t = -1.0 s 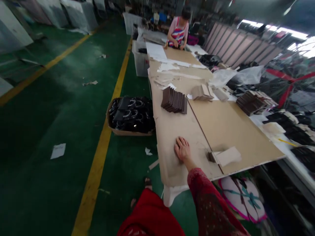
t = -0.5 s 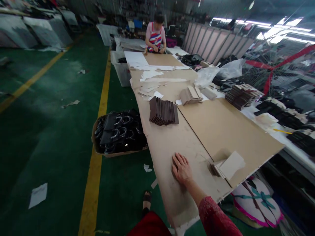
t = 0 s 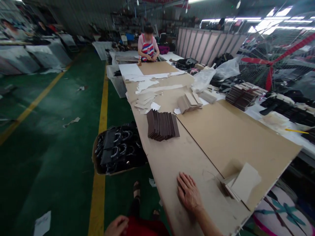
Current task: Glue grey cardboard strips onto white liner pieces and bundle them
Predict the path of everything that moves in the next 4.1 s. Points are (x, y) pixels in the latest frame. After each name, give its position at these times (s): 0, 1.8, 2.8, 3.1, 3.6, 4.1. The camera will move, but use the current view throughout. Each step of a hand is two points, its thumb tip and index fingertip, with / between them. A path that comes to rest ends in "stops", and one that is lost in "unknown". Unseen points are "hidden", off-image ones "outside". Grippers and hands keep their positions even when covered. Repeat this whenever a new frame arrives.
stack of dark brown-edged panels: (162, 125) (157, 124) (170, 130) stops
right hand: (180, 188)/(177, 178) (162, 124)/(165, 126) unknown

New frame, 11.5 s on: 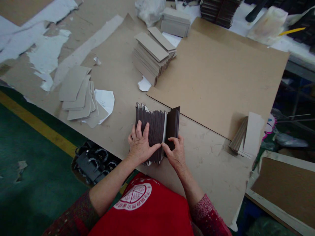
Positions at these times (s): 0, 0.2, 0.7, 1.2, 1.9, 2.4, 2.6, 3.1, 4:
right hand: (164, 144)/(168, 140) (164, 143)/(168, 140) (165, 144)/(167, 140) (166, 144)/(162, 137) (161, 146)/(162, 139) (166, 146)/(164, 139) (166, 145)/(162, 142) stops

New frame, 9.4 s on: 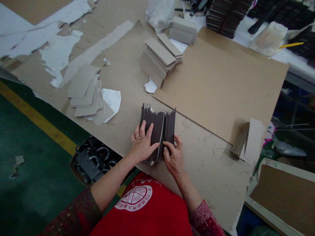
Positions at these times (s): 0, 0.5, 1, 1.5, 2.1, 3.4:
right hand: (166, 148)/(163, 144) (167, 148)/(163, 143) (161, 150)/(162, 144) (166, 150)/(164, 143) (159, 150)/(164, 143) (158, 151)/(159, 146)

